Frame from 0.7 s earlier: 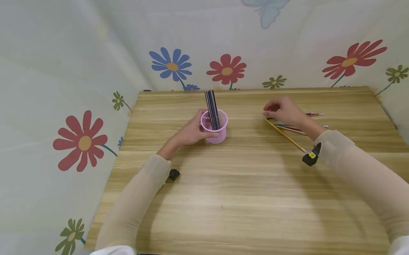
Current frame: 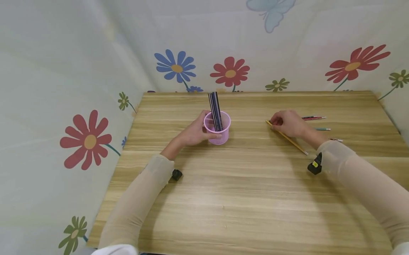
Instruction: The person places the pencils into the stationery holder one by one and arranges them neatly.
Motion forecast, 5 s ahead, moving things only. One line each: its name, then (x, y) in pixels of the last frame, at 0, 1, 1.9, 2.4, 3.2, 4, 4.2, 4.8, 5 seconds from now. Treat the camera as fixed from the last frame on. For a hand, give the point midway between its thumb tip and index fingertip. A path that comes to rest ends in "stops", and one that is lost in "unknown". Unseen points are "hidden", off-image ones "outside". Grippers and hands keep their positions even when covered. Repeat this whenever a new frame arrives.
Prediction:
yellow pencil: (288, 138) (286, 134) (278, 121) (268, 117) (250, 100) (226, 103) (226, 105) (223, 110) (222, 109)
right hand: (265, 125) (263, 124) (260, 106) (258, 97) (251, 79) (225, 86) (223, 88) (218, 96) (217, 97)

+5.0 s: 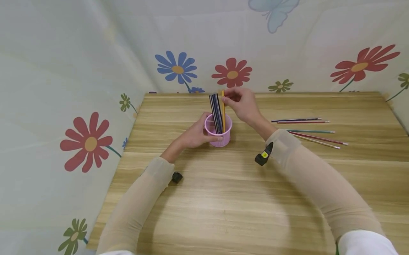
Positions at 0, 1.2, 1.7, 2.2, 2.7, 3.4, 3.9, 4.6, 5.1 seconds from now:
right hand: (218, 99) (214, 104) (214, 105) (245, 110) (278, 124) (282, 133) (280, 135) stops

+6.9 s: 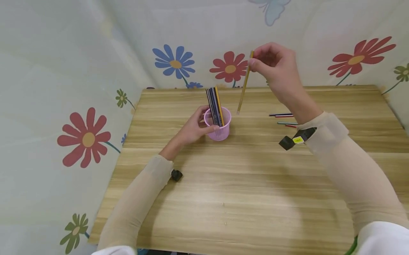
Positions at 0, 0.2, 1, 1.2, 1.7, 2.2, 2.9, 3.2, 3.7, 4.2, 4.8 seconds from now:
tan gold pencil: (245, 82) (234, 84) (224, 103) (223, 104) (222, 107) stops
right hand: (245, 62) (236, 66) (221, 86) (219, 86) (214, 91) (214, 93) (215, 97) (212, 98) (232, 96) (263, 106) (286, 124)

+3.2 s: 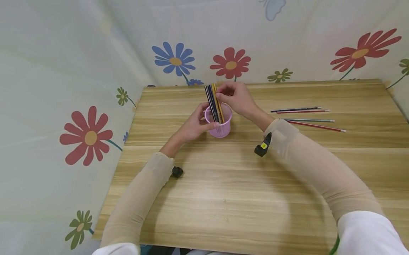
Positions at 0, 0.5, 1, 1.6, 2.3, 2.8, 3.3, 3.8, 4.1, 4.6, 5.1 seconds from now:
red pencil: (318, 126) (318, 126) (318, 126) (318, 126) (318, 131) (319, 131) (318, 134) (306, 137) (289, 128) (263, 111) (243, 106)
right hand: (212, 95) (232, 93) (264, 103) (287, 120) (285, 122) (284, 123) (284, 124) (278, 116) (267, 106) (245, 86) (232, 78)

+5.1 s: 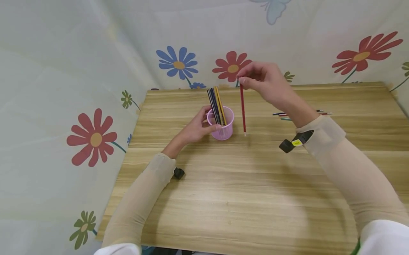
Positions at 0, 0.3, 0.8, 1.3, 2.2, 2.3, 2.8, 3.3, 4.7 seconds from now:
red pencil: (243, 107) (234, 93) (224, 99) (222, 105) (218, 107) (218, 107) stops
teal pencil: (288, 119) (288, 119) (288, 119) (288, 119) (288, 119) (288, 119) (288, 119) (288, 119) (307, 122)
right hand: (234, 81) (234, 70) (221, 77) (216, 86) (212, 93) (212, 93) (210, 98) (226, 98) (281, 119)

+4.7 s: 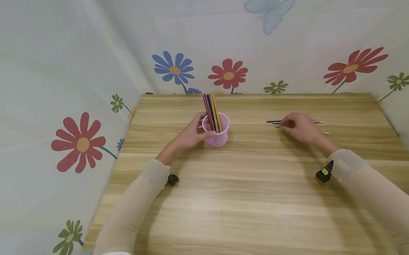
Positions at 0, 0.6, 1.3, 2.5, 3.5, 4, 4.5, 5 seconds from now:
teal pencil: (302, 130) (303, 129) (302, 130) (291, 127) (249, 95) (233, 87) (226, 104) (224, 108)
right hand: (275, 127) (276, 128) (275, 128) (269, 118) (238, 84) (226, 75) (218, 90) (215, 97)

